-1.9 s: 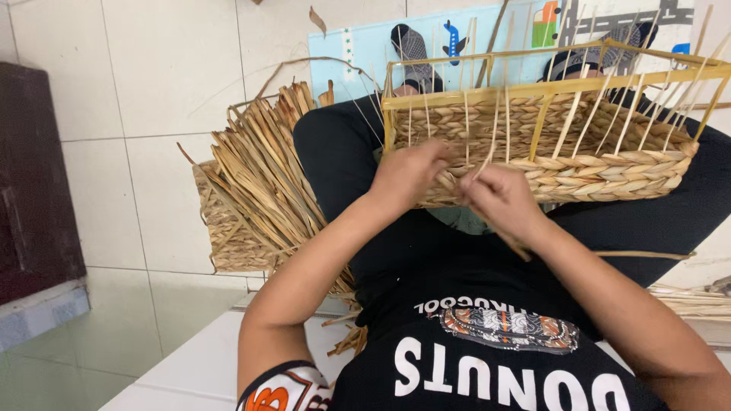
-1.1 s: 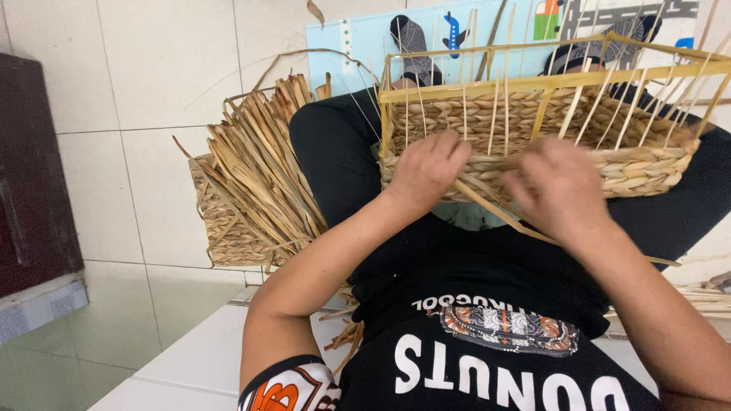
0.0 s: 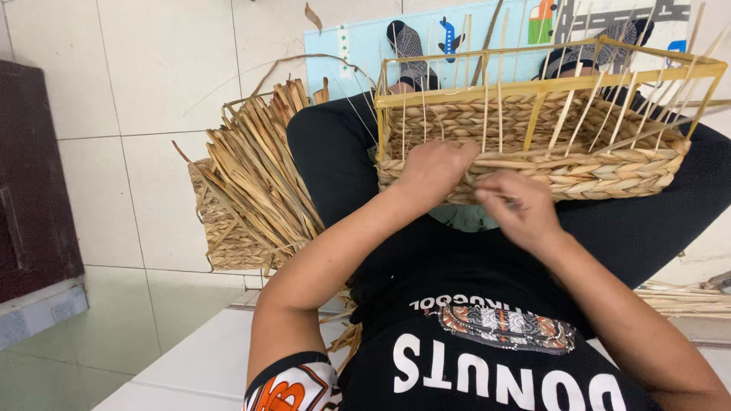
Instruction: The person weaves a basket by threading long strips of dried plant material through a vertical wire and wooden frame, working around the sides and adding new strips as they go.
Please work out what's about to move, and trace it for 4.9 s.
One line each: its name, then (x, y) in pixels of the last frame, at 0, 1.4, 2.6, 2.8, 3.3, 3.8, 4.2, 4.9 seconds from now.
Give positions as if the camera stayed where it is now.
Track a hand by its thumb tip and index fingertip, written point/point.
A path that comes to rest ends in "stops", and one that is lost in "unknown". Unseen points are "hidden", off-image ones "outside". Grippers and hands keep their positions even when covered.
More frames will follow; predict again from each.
long pale dried plant strip: hidden hidden hidden hidden hidden (265, 177) (188, 150) (479, 172)
thin brownish dried plant strip: (605, 150) (688, 170) (629, 198) (526, 225) (541, 244) stops
left hand: (462, 159)/(461, 157) (468, 160)/(469, 155) (471, 155)/(464, 158) (473, 153)/(466, 157) (312, 143)/(306, 124) (287, 192)/(278, 197) (229, 160)/(230, 166) (372, 162)/(369, 152)
right hand: (488, 187)/(483, 186) (495, 180)/(495, 173) (505, 172)/(513, 169) (535, 215)/(536, 216) (623, 208)/(635, 199) (588, 225)/(598, 195) (581, 212)/(590, 188) (581, 175)/(570, 192)

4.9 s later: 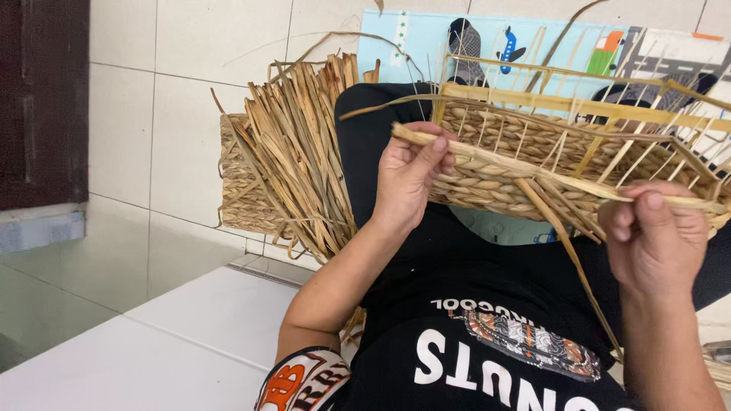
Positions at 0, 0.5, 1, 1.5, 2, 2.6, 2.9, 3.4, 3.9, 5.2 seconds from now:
woven basket with wire frame: (583, 154) (583, 154) (583, 154) (581, 157) (577, 155) (572, 158) (578, 156) (574, 154) (573, 154) (568, 157)
long pale dried plant strip: (548, 176) (643, 202) (646, 212) (702, 227) (685, 207) (669, 204) (708, 209) (678, 244) (692, 254) (693, 107)
thin brownish dried plant strip: (577, 263) (577, 263) (577, 263) (577, 263) (577, 263) (554, 206) (631, 150) (712, 164) outside hidden
left hand: (441, 142)/(441, 132) (489, 158)/(499, 149) (537, 184)/(535, 184) (536, 167)/(531, 163) (532, 171)/(530, 169) (539, 174)/(546, 167) (555, 175)/(552, 167) (544, 172)/(538, 165) (552, 173)/(547, 170) (562, 166)/(555, 166)
right hand: (652, 201)/(633, 216) (723, 243)/(719, 234) (640, 230)/(675, 194) (571, 194)/(577, 193) (536, 179)/(547, 176) (553, 217)/(564, 209) (620, 173)/(633, 160) (572, 172)/(564, 178) (580, 190)/(587, 187) (591, 140)/(598, 129)

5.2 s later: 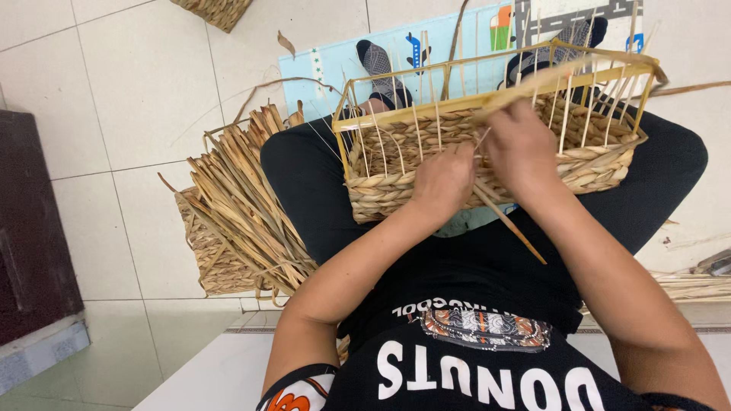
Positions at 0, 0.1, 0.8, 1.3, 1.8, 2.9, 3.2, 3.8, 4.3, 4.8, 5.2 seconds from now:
woven basket with wire frame: (491, 137) (492, 138) (490, 141) (489, 140) (490, 139) (466, 132) (476, 136) stops
long pale dried plant strip: (548, 78) (540, 42) (579, 171) (542, 173) (561, 165) (558, 156) (583, 161) (603, 151) (527, 158) (535, 203) (527, 219)
left hand: (471, 156)/(467, 157) (468, 156)/(464, 158) (473, 168)/(470, 170) (476, 164)/(478, 154) (475, 167)/(480, 155) (453, 154)/(451, 148) (448, 143)/(443, 127) (474, 145)/(472, 150) (480, 163)/(473, 157) (478, 164)/(470, 158) (491, 155)/(484, 157)
right hand: (480, 129)/(481, 119) (477, 134)/(479, 124) (528, 188)/(527, 187) (581, 161)/(591, 153) (614, 156)/(618, 160) (664, 142)/(643, 146) (681, 152)/(686, 150) (517, 190)/(531, 168) (535, 132)/(549, 112) (486, 151)/(480, 153) (511, 180)/(505, 156)

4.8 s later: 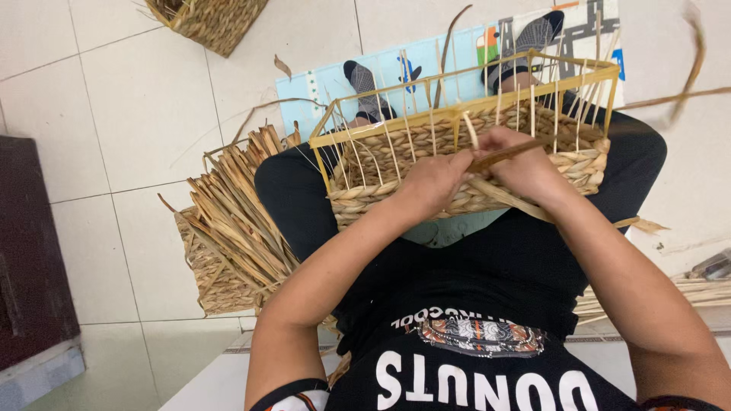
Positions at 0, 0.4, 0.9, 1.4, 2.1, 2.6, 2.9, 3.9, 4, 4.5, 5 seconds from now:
long pale dried plant strip: (531, 210) (524, 226) (532, 231) (605, 219) (577, 155) (606, 131) (621, 139) (625, 147) (625, 152) (538, 188) (541, 213)
left hand: (475, 173)/(467, 167) (487, 164)/(481, 166) (479, 163)/(471, 165) (489, 170)/(487, 164) (491, 168)/(486, 166) (494, 161)/(488, 162) (496, 156)/(496, 147) (510, 159)/(507, 156) (508, 156)/(506, 157) (513, 151)/(509, 153) (419, 151)/(419, 137)
right hand: (482, 159)/(477, 162) (507, 187)/(500, 165) (493, 180)/(507, 177) (502, 201)/(509, 189) (499, 145)/(498, 154) (525, 165)/(534, 145) (533, 172)/(543, 164) (515, 157)/(512, 147) (533, 150)/(525, 163) (537, 162)/(542, 153) (566, 160)/(573, 158)

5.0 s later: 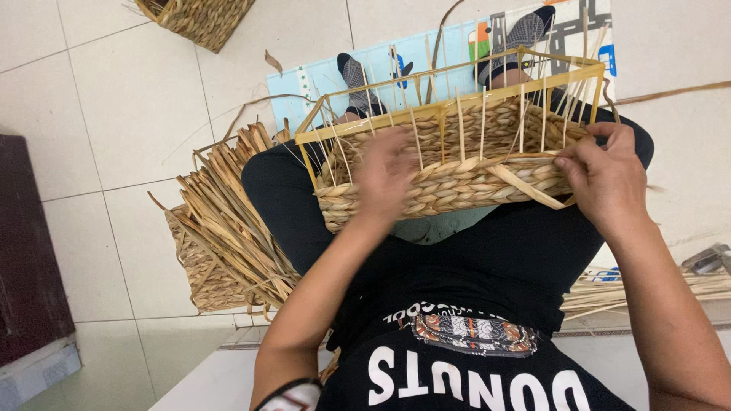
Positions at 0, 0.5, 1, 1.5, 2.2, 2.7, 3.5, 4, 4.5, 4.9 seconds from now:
left hand: (410, 153)/(411, 138) (321, 167)/(298, 154) (330, 164)/(309, 148) (337, 179)/(307, 157) (329, 185)/(303, 164) (291, 192)/(270, 192) (265, 223)/(264, 217) (258, 245)/(257, 246) (277, 231)/(268, 237) (256, 224)/(258, 232)
right hand: (557, 160)/(564, 158) (555, 171)/(572, 171) (571, 188)/(580, 186) (581, 202)/(613, 184) (670, 238)/(711, 236) (655, 129)/(682, 122) (613, 106)/(607, 106) unknown

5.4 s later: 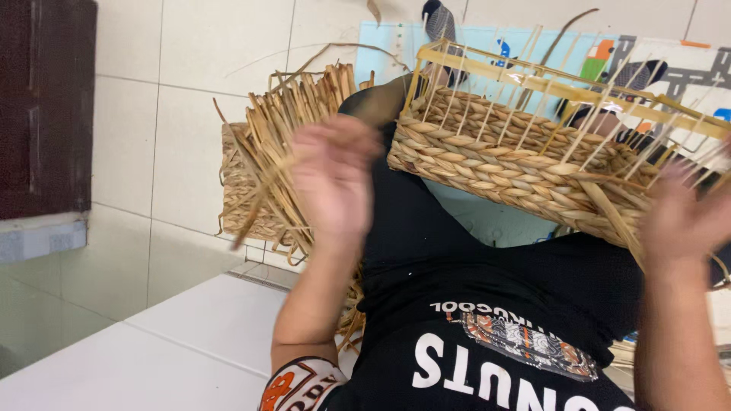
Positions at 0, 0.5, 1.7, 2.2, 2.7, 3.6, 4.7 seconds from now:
woven basket with wire frame: (554, 151) (554, 151) (537, 144) (534, 141) (534, 143) (523, 143) (523, 140)
long pale dried plant strip: (619, 225) (619, 225) (619, 225) (606, 208) hidden hidden hidden
long tan dried plant strip: (343, 128) (505, 180) (640, 194) (723, 243) outside (630, 252) (717, 221)
left hand: (322, 141)/(333, 139) (358, 141)/(360, 135) (604, 176)/(604, 173) (600, 164)/(606, 151) (616, 175)/(607, 171) (598, 175)/(590, 180) (628, 184)/(622, 185)

